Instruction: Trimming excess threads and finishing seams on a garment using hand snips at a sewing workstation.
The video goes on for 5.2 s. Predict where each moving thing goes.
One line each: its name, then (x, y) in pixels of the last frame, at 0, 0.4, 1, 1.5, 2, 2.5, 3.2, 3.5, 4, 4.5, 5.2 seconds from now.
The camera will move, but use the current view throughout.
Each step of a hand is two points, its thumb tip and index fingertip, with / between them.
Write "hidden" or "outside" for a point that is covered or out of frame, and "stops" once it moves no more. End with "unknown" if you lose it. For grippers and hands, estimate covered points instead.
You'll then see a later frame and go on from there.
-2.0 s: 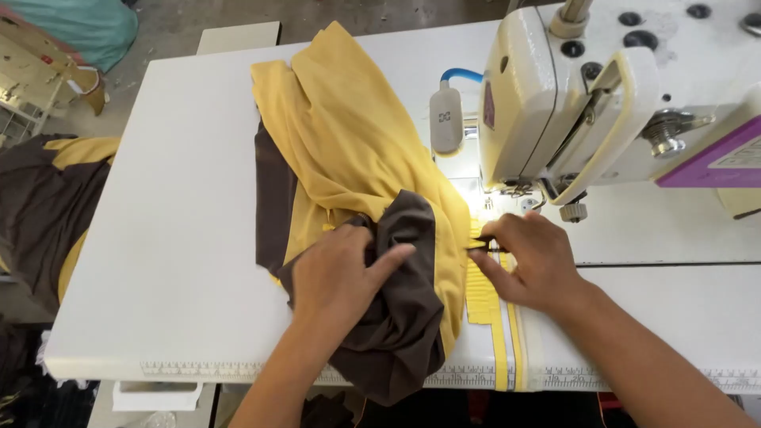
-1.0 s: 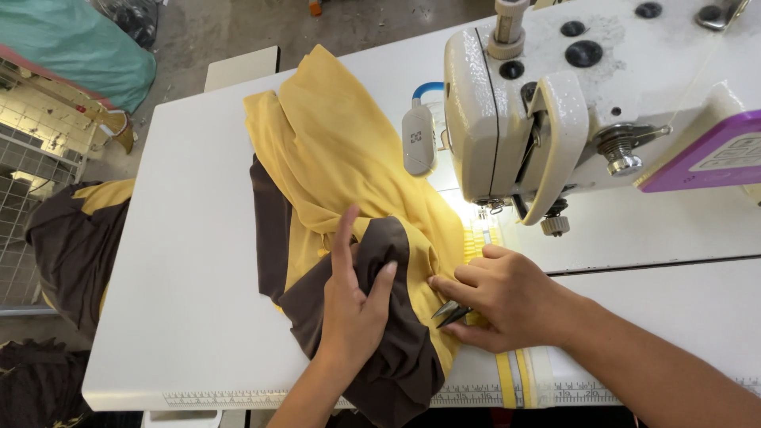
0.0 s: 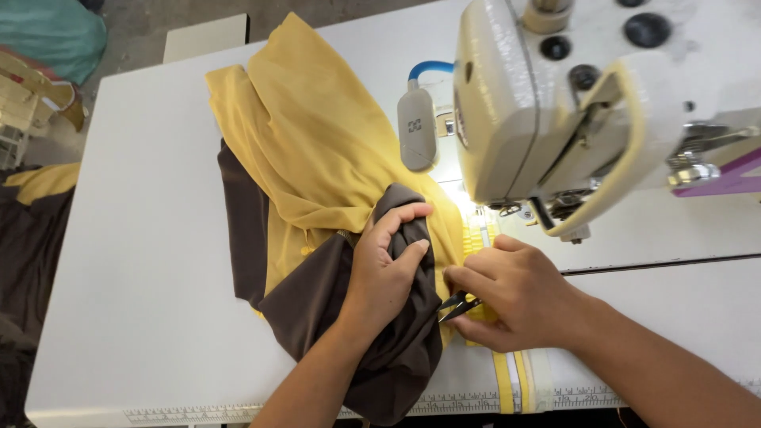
black thread snips: (460, 306) (467, 282) (466, 256) (467, 249) (467, 253) (461, 259) (466, 251) (466, 251) (466, 256) stops
left hand: (422, 242)/(431, 209) (427, 250)/(432, 221) (430, 250)/(439, 225) (434, 255)/(441, 227) (434, 255)/(443, 228) (436, 258)/(446, 229) (434, 253)/(440, 230) (432, 254)/(440, 232) (434, 260)/(447, 240) (434, 257)/(446, 238) (442, 255)/(449, 235)
right hand: (448, 316)/(455, 287) (452, 302)/(452, 255) (455, 270)/(468, 240) (457, 259)/(477, 243) (459, 261)/(478, 244) (458, 265)/(476, 262) (461, 262)/(478, 250) (461, 261)/(479, 250) (464, 260)/(478, 254) (466, 262)/(487, 254) (466, 265)/(491, 266)

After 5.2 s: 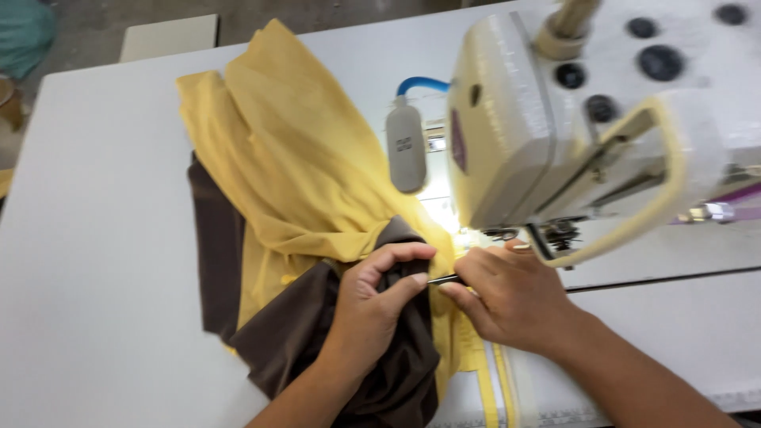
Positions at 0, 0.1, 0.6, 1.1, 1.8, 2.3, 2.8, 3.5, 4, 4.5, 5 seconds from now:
left hand: (426, 276)/(433, 255) (425, 276)/(432, 246) (425, 279)/(432, 244) (424, 279)/(433, 243) (430, 282)/(441, 244) (426, 281)/(431, 235) stops

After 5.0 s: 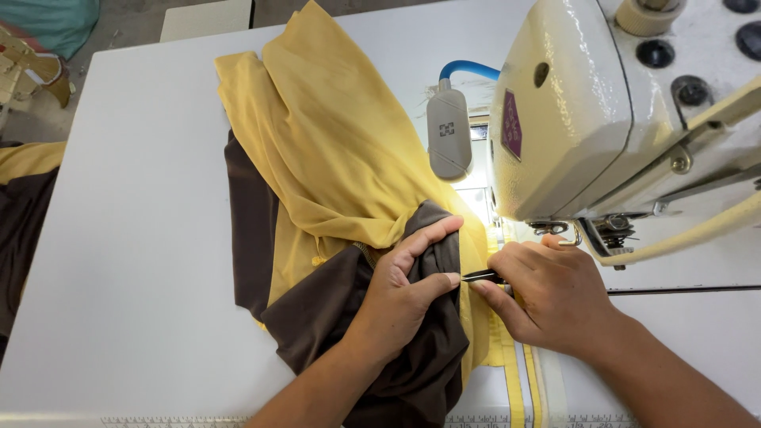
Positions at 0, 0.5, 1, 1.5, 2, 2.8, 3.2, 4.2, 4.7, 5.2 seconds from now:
yellow and brown garment: (354, 220) (354, 219) (355, 220) (351, 228) (347, 276) (349, 305) (344, 300) (350, 227) (347, 212) (351, 213)
black thread snips: (485, 276) (485, 280) (485, 279) (483, 280) (479, 337) (457, 330) (478, 349) (491, 258) (489, 250) (488, 247)
left hand: (456, 278)/(463, 220) (451, 277)/(454, 217) (452, 280)/(456, 218) (456, 283)/(460, 220) (423, 374)/(433, 308) (400, 415)/(414, 346) (396, 384)/(412, 324) (454, 254)/(456, 208) (445, 245)/(457, 210) (448, 249)/(461, 214)
right hand: (482, 281)/(512, 283) (484, 284)/(505, 282) (484, 283)/(507, 278) (477, 287)/(505, 286) (435, 342)/(447, 358) (426, 339)/(420, 331) (431, 351)/(457, 377) (472, 279)/(488, 243) (476, 254)/(508, 249) (476, 250)/(514, 258)

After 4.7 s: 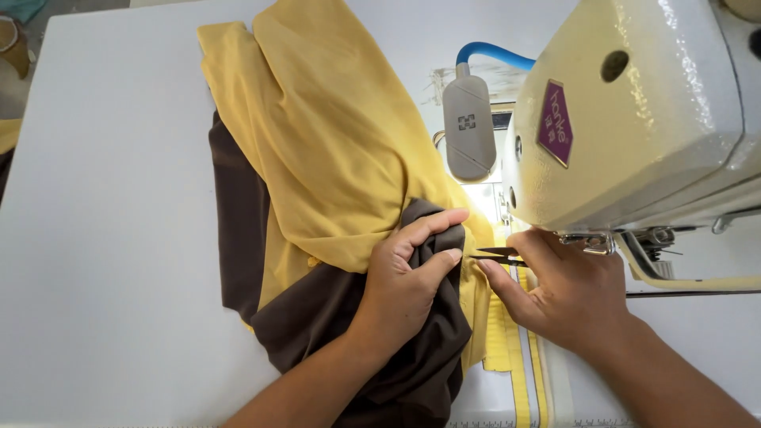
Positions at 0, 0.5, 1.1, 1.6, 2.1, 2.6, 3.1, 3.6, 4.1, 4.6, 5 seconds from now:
yellow and brown garment: (347, 214) (352, 215) (352, 214) (351, 215) (352, 217) (352, 216) (351, 216) (355, 217) (318, 355) hidden (290, 303)
black thread snips: (499, 256) (498, 252) (493, 255) (498, 257) (490, 264) (489, 261) (490, 263) (488, 264) (476, 262) hidden outside
left hand: (456, 252)/(468, 213) (459, 256)/(474, 218) (458, 262)/(479, 221) (457, 260)/(466, 208) (459, 264)/(465, 209) (459, 262)/(467, 208) (460, 265)/(466, 209) (463, 268)/(471, 212) outside unknown
right hand: (486, 260)/(519, 255) (485, 256)/(526, 264) (483, 262)/(516, 259) (499, 264)/(521, 269) (489, 268)/(519, 272) (488, 267)/(513, 269) (491, 267)/(518, 272) (491, 269)/(519, 277) (440, 354)/(370, 277) unknown

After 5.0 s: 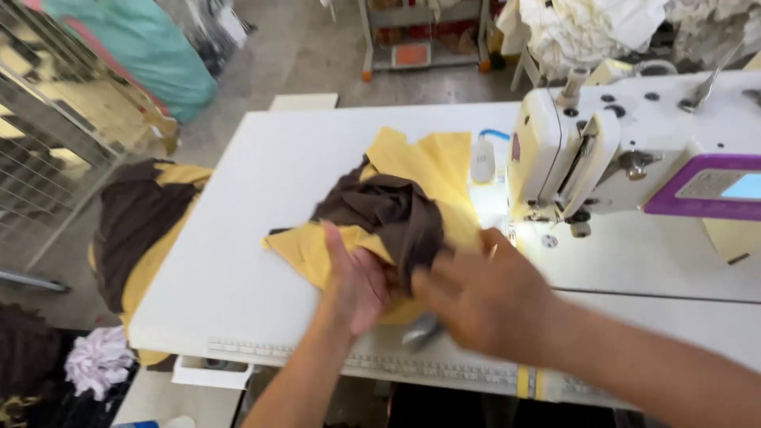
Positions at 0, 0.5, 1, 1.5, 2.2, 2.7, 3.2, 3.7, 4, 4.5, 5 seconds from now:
yellow and brown garment: (390, 220) (396, 239) (399, 266) (408, 234) (430, 217) (429, 219) (428, 221) (429, 222) (431, 214) (425, 244) (425, 251)
black thread snips: (422, 331) (446, 352) (467, 372) (488, 390) (507, 264) (504, 264) (505, 261) (503, 262) (503, 286) (551, 335) (503, 353)
left hand: (323, 229)/(418, 238) (463, 300)/(399, 315) (381, 326)/(443, 345) (433, 249)/(422, 245) (480, 244)/(460, 240) (477, 243)/(465, 244) (476, 249)/(465, 242) (474, 252)/(466, 248) (477, 274)/(469, 285) (413, 313)/(383, 283) (423, 314)/(386, 267)
right hand: (440, 294)/(418, 276) (446, 382)/(421, 365) (431, 413)/(420, 394) (477, 371)/(462, 351) (496, 268)/(506, 256) (494, 270)/(505, 259) (495, 264)/(506, 255) (492, 264)/(503, 258) (490, 294)/(499, 295) (510, 347)/(509, 340) (471, 337)/(468, 345)

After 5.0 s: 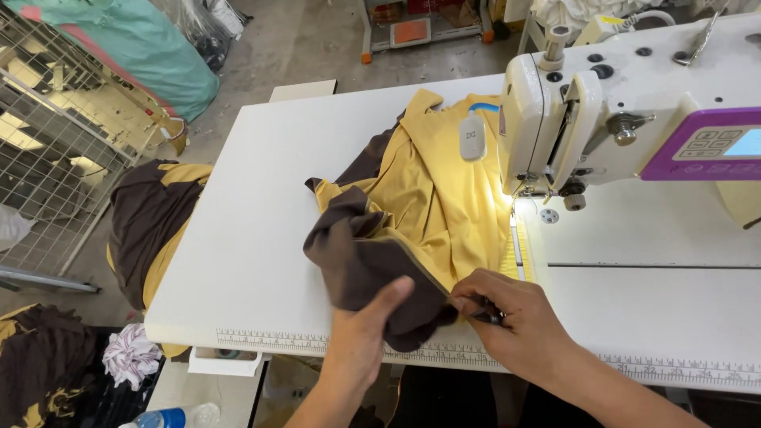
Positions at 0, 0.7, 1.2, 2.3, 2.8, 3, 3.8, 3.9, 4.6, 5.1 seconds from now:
yellow and brown garment: (410, 220) (338, 217) (345, 223) (409, 249) (442, 252) (441, 248) (407, 238) (402, 235) (391, 234) (390, 238)
black thread snips: (490, 314) (607, 305) (458, 276) (477, 357) (580, 333) (554, 331) (524, 366) (519, 364) (598, 336) (532, 325)
left hand: (407, 280)/(375, 240) (252, 241)/(242, 221) (180, 244)/(196, 224) (391, 316)/(389, 331) (234, 291)/(233, 303) (248, 301)/(239, 268) (331, 283)/(337, 273) (306, 284)/(312, 272) (425, 350)/(415, 340) (411, 327)/(401, 292)
right hand: (460, 301)/(456, 309) (562, 297)/(572, 317) (426, 259)/(445, 268) (491, 344)/(458, 313) (565, 316)/(549, 313) (537, 320)/(517, 303) (546, 351)/(505, 316) (540, 350)/(502, 315) (559, 316)/(568, 338) (535, 335)/(510, 327)

